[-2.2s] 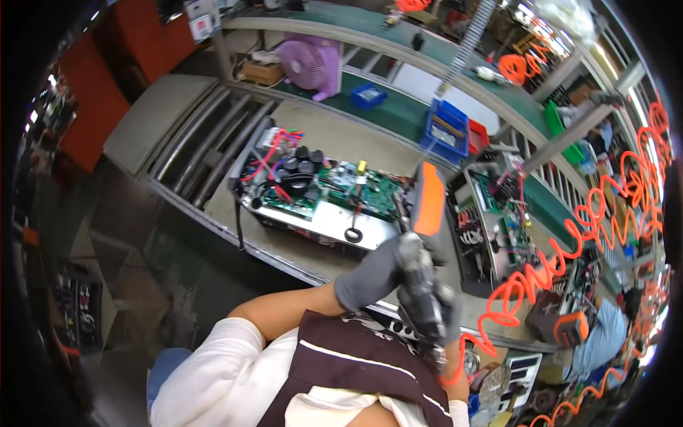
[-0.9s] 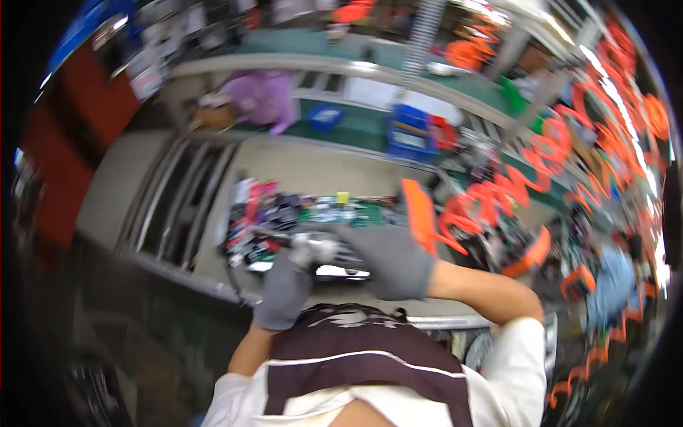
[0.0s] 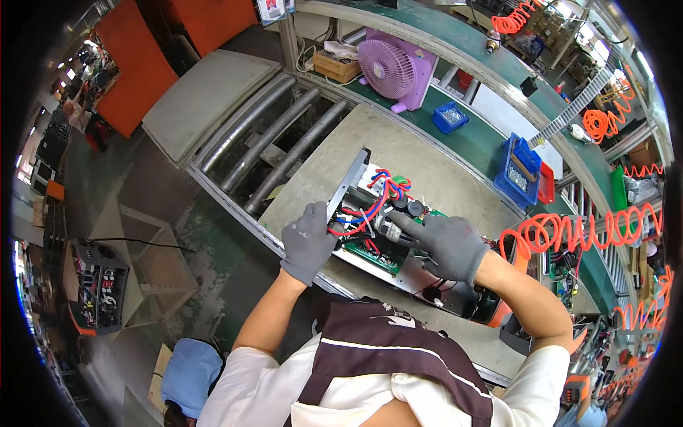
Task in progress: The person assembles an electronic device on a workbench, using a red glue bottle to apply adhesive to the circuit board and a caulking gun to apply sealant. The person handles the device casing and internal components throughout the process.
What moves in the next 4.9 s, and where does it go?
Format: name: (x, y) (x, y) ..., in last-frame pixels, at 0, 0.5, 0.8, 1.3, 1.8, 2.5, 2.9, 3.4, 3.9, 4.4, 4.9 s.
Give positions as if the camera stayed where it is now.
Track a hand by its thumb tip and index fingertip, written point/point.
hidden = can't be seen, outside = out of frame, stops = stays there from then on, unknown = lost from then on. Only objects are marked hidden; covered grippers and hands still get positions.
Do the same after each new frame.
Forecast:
silver and black pneumatic screwdriver: (401, 234) (394, 234) (392, 234) (400, 251) (404, 260) (407, 259) (391, 256) (383, 254) (386, 258) (377, 257) (375, 255)
left hand: (337, 223)/(322, 213) (338, 226)/(321, 214) (335, 226)/(321, 211) (329, 230)/(322, 206) (329, 236)/(323, 203) (359, 266)/(363, 249) (356, 267)/(357, 250) (332, 234)/(315, 212) (328, 233)/(316, 212) (322, 245)/(316, 208) (328, 240)/(325, 199)
right hand: (430, 258)/(396, 215) (427, 248)/(390, 217) (425, 253)/(390, 216) (426, 276)/(394, 229) (422, 290)/(403, 235) (430, 288)/(408, 236) (403, 280)/(390, 236) (410, 274)/(383, 237) (408, 282)/(389, 241) (403, 283)/(380, 244) (404, 276)/(379, 239)

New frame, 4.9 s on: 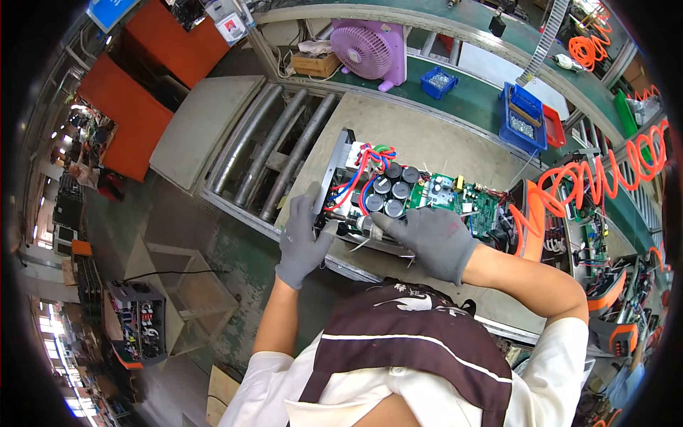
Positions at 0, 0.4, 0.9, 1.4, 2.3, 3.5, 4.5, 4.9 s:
silver and black pneumatic screwdriver: (378, 231) (391, 245) (570, 177) hidden hidden hidden hidden hidden
open gray and orange electronic device: (430, 203) (430, 203) (430, 203) (430, 203) (437, 216) (431, 219) (437, 220) (439, 225)
left hand: (331, 225)/(318, 187) (321, 213)/(334, 184) (316, 214)/(323, 188) (312, 226)/(325, 194) (366, 192)/(358, 190) (391, 153)/(372, 155) (385, 147)/(381, 135) (333, 161)/(329, 134)
right hand: (413, 247)/(377, 213) (430, 264)/(396, 224) (568, 220)/(568, 159) (606, 106)/(604, 105) (517, 260)/(537, 220) (512, 256)/(520, 220) (510, 256)/(518, 220) (505, 253)/(532, 220)

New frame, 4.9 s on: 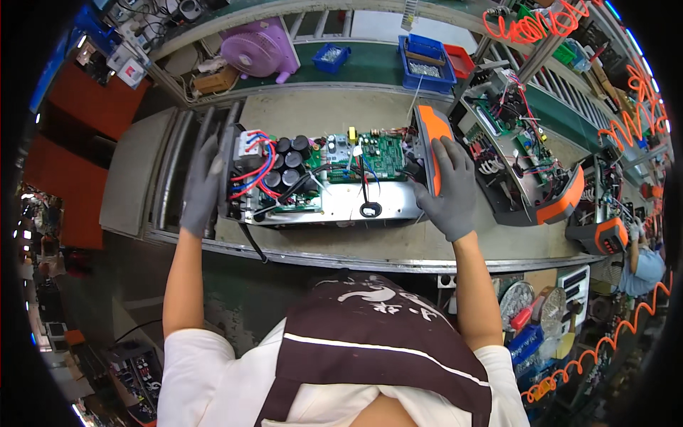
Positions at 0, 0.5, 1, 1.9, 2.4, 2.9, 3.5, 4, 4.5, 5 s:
open gray and orange electronic device: (336, 176) (335, 175) (338, 155) (361, 193) stops
black-handled cutting pliers: hidden hidden hidden (505, 396) (501, 391) (477, 396) (449, 266) (439, 235) (429, 246) (424, 227)
left hand: (228, 155)/(223, 134) (239, 197)/(224, 168) (230, 136)/(232, 125) (270, 174)/(263, 165) (302, 200)/(294, 193) (285, 298)/(279, 275) (412, 211)/(414, 205) (396, 197)/(392, 192) (436, 184)/(434, 182) (402, 184)/(406, 174)
right hand: (424, 184)/(441, 141) (439, 204)/(474, 187) (428, 133)/(459, 114) (440, 205)/(459, 196) (483, 383)/(486, 393) (478, 391)/(480, 397) (400, 261)/(411, 244) (398, 229)/(402, 219) (387, 234)/(391, 227) (381, 221)/(385, 207)

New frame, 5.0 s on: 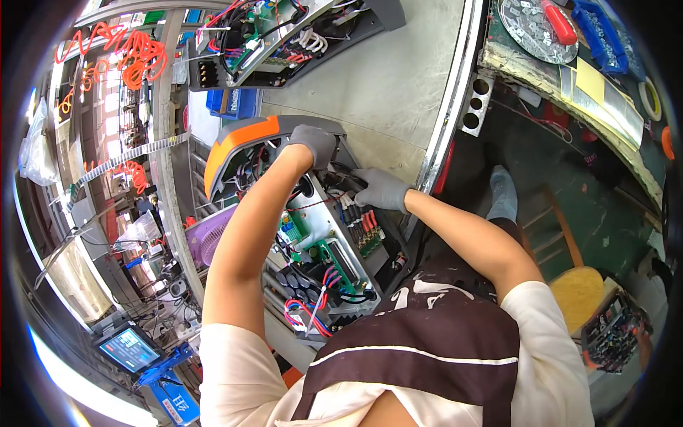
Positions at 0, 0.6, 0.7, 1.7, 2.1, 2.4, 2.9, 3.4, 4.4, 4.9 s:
black-handled cutting pliers: (348, 178) (335, 174) (334, 174) (350, 206) (261, 316) (258, 334) (265, 358) (274, 366) (234, 308) hidden
bunch of white cable tie offcuts: hidden hidden hidden (260, 125) (232, 230) (243, 233) (263, 236) (316, 266) (218, 204) hidden
left hand: (324, 164)/(317, 154) (318, 156)/(318, 156) (317, 157)/(318, 156) (262, 142)/(271, 149) (234, 242)/(239, 231) (296, 239)/(282, 217) (274, 252)/(281, 243) (324, 276)/(328, 270) (230, 211)/(244, 204) (282, 142)/(277, 125)
right hand: (356, 200)/(351, 183) (331, 193)/(336, 183) (330, 194)/(335, 185) (354, 182)/(349, 192) (369, 253)/(332, 206) (363, 255)/(326, 221) (382, 263)/(347, 235) (391, 268)/(349, 254) (332, 220)/(311, 197) (303, 158)/(300, 132)

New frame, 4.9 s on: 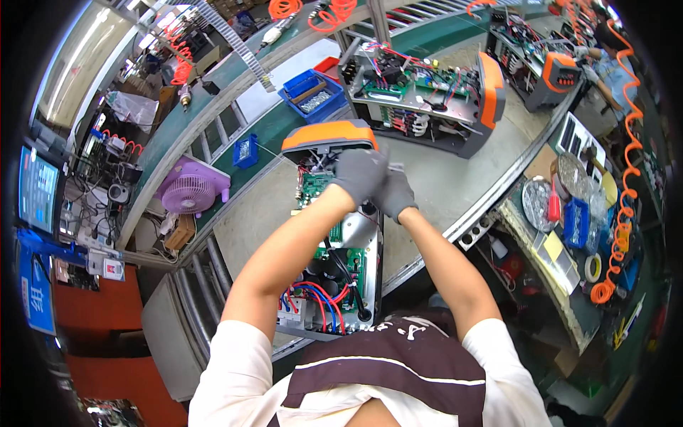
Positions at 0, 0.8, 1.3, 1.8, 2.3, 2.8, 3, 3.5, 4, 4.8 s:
black-handled cutting pliers: hidden hidden hidden (355, 168) (350, 165) (348, 172) (343, 173) (339, 173) hidden hidden
bunch of white cable tie offcuts: hidden hidden hidden (303, 154) (330, 140) (311, 155) (314, 154) (320, 159) (315, 159) (290, 148)
left hand: (374, 166)/(377, 154) (416, 178)/(419, 175) (414, 169)/(415, 169) (310, 161)/(318, 159) (337, 145)/(338, 148) (314, 155)/(322, 160) (317, 156)/(323, 161) (320, 160)/(324, 165) (318, 160)/(325, 161) (293, 151)/(301, 152)
right hand: (366, 188)/(374, 170) (392, 191)/(396, 174) (387, 197)/(390, 175) (356, 182)/(360, 153) (354, 179)/(360, 157) (358, 185)/(354, 153) (353, 183)/(351, 154) (350, 185)/(349, 157) (348, 185)/(340, 152) (331, 182)/(327, 157)

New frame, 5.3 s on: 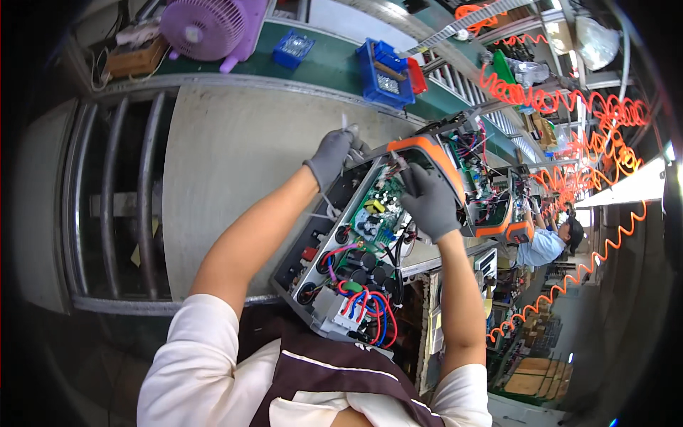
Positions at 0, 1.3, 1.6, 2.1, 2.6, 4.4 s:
black-handled cutting pliers: (406, 175) (350, 204) (347, 205) (348, 205) (342, 200) hidden
bunch of white cable tie offcuts: (346, 125) (331, 215) (331, 215) (332, 216) (310, 205) hidden
left hand: (359, 128)/(367, 148) (337, 221)/(340, 231) (335, 220)/(339, 221) (334, 223)/(337, 224) (308, 211)/(312, 218) (168, 235)/(175, 233)
right hand: (406, 198)/(413, 179) (364, 198)/(363, 196) (369, 200)/(360, 200) (366, 201)/(354, 199) (355, 196)/(343, 193) (423, 333)/(428, 319)

